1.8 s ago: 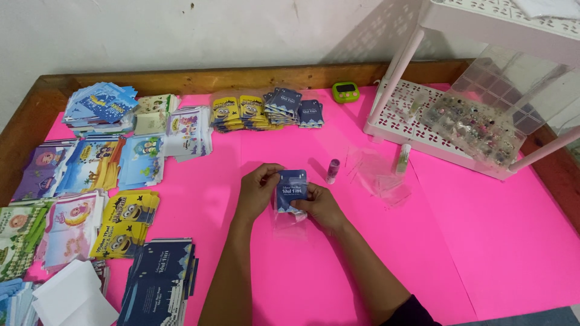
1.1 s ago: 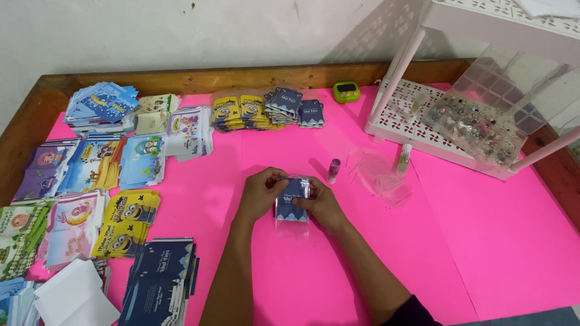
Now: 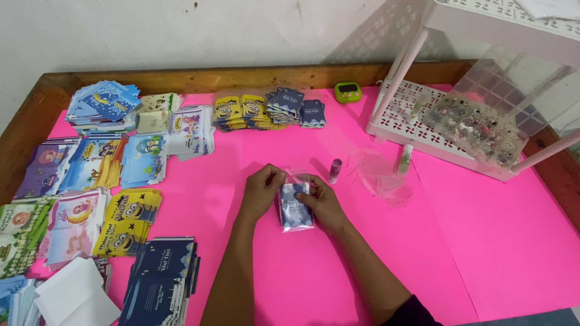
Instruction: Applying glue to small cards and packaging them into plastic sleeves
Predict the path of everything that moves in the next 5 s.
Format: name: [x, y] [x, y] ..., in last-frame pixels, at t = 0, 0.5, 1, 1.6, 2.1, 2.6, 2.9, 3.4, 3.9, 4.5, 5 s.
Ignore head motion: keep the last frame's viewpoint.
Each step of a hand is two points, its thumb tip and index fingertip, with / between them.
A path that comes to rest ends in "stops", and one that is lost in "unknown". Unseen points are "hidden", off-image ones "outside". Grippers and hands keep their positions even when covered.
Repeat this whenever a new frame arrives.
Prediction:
navy greeting envelope: [295, 206] [297, 205] [298, 208] [298, 208] [291, 195] [290, 190] [290, 190] [285, 190] [284, 182] [283, 182] [350, 98]
clear plastic sleeve: [295, 201] [297, 201] [297, 202] [297, 202] [289, 192] [287, 186] [286, 183] [282, 181] [282, 173] [283, 172] [356, 82]
left hand: [283, 172]/[284, 179] [294, 184]/[294, 182] [295, 190]/[293, 183] [295, 188]/[295, 182] [283, 174]/[281, 172] [282, 175]/[282, 170] [279, 171]/[277, 164] [269, 165]/[257, 151] [273, 166]/[258, 147] [254, 158]/[255, 150] [265, 164]/[268, 160]
right hand: [292, 196]/[295, 176] [294, 194]/[297, 176] [296, 195]/[300, 178] [294, 194]/[299, 177] [292, 193]/[295, 178] [291, 196]/[290, 186] [293, 196]/[292, 187] [292, 197]/[294, 191] [295, 192]/[296, 188] [294, 193]/[295, 189] [356, 123]/[365, 121]

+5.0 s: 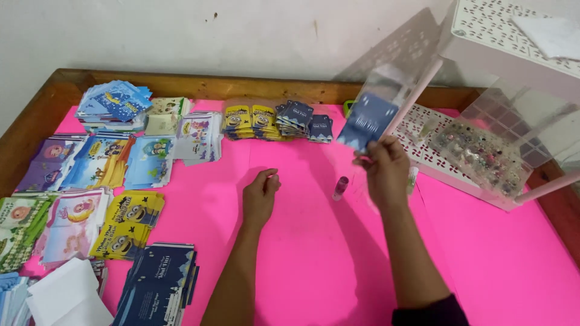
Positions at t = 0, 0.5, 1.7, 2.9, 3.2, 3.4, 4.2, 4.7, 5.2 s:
navy greeting envelope: [367, 122] [336, 124] [323, 125] stops
clear plastic sleeve: [374, 107] [337, 118] [323, 121] stops
navy greeting envelope: [164, 284] [164, 284] [164, 284] [164, 284] [164, 284] [164, 284] [169, 279] [172, 279] [168, 272]
right hand: [369, 145]/[379, 144] [343, 135]/[346, 133] [337, 136]/[340, 129] [353, 120]/[355, 106] [254, 206]/[251, 194] [165, 277]/[179, 243] [183, 258]/[198, 238] [181, 261]/[186, 238] [182, 250]/[183, 222]

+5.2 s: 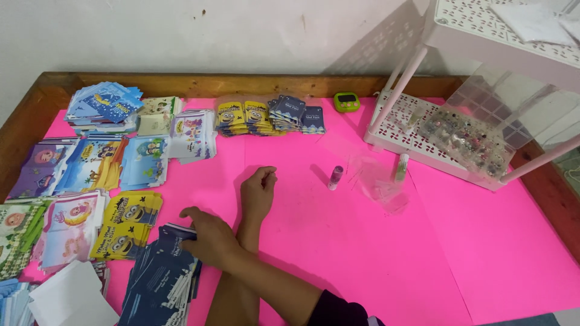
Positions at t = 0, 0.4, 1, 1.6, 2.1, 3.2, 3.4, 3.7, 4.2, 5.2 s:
navy greeting envelope: [169, 267] [215, 205] [287, 189] [295, 189] [290, 191] [294, 195] stops
purple glue stick: [335, 177] [335, 177] [335, 177] [335, 177] [335, 177] [339, 179] [342, 184] [331, 191] [320, 204] [324, 188]
left hand: [272, 176]/[275, 170] [274, 176]/[275, 169] [254, 164]/[256, 161] [268, 186]/[263, 161] [268, 182]/[270, 173] [263, 186]/[277, 184] stops
right hand: [182, 244]/[181, 217] [234, 203]/[249, 182] [301, 192]/[308, 194] [309, 197]/[317, 186] [345, 196]/[370, 173] [342, 187]/[345, 172] [342, 188]/[354, 170] [327, 200]/[336, 177] [321, 215]/[321, 197] [323, 197]/[328, 178]

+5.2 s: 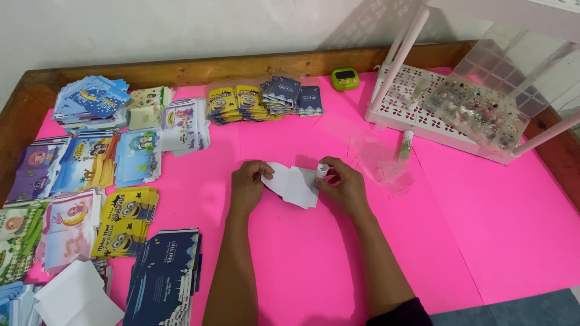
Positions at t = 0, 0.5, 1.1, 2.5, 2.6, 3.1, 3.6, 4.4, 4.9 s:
purple glue stick: [321, 174] [322, 168] [334, 161] [315, 169] [317, 169] [326, 173] [338, 184] [337, 168] [341, 172]
left hand: [259, 177]/[272, 175] [256, 174]/[270, 167] [275, 185]/[292, 176] [298, 194]/[303, 200] [297, 194]/[303, 199] [298, 195]/[305, 198] [310, 203]/[308, 196] [303, 197]/[308, 193] [300, 197]/[311, 196]
right hand: [320, 183]/[323, 164] [320, 177]/[324, 158] [331, 165]/[345, 152] [315, 174]/[314, 156] [317, 173]/[316, 155] [323, 180]/[323, 161] [339, 191]/[339, 176] [336, 176]/[341, 160] [339, 186]/[344, 164]

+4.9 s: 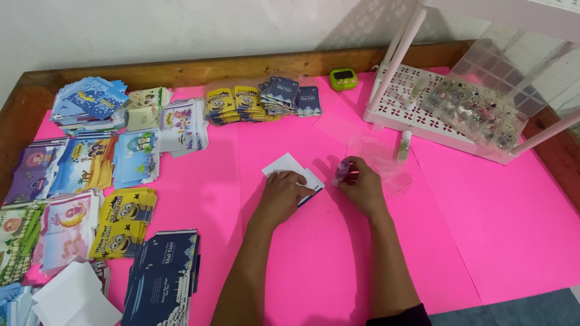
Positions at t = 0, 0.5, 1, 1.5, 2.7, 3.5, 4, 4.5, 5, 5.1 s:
left hand: [300, 197]/[311, 196] [299, 194]/[308, 179] [298, 199]/[305, 171] [298, 203]/[305, 176] [292, 200]/[303, 188] [301, 193]/[310, 192] [300, 193]/[315, 182] [300, 193]/[312, 174] [278, 167]/[272, 147] [277, 168]/[271, 147]
right hand: [339, 186]/[344, 164] [337, 199]/[340, 202] [305, 200]/[325, 207] [321, 193]/[325, 204] [313, 198]/[318, 187] [322, 201]/[314, 198] [315, 208]/[310, 205] [317, 213]/[312, 204] [313, 208]/[313, 207] [312, 206]/[313, 203]

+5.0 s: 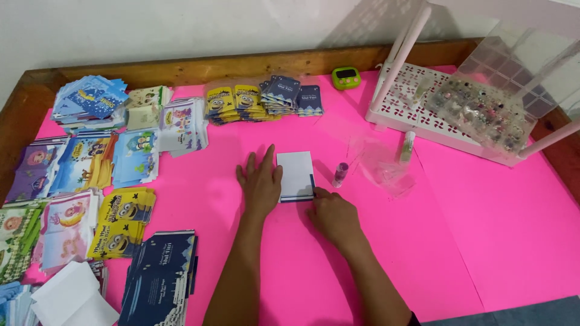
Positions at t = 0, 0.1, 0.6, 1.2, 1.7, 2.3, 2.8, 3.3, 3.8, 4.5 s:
navy greeting envelope: [295, 177] [295, 177] [296, 177] [297, 189] [298, 190] [296, 191] [294, 188] [291, 182] [293, 169] [288, 179]
left hand: [278, 168]/[273, 147] [277, 168]/[271, 147] [279, 176]/[284, 153] [277, 181]/[289, 184] [295, 190]/[290, 188] [289, 175]/[288, 171] [288, 179]/[284, 173] [283, 182]/[280, 171] [280, 176]/[272, 172] [281, 181]/[275, 163]
right hand: [314, 210]/[314, 208] [312, 208]/[314, 204] [314, 205]/[314, 207] [315, 207]/[313, 208] [325, 206]/[319, 207] [323, 213]/[310, 208] [312, 201]/[311, 197] [306, 189]/[302, 185] [303, 193]/[295, 189] [294, 196]/[293, 197]

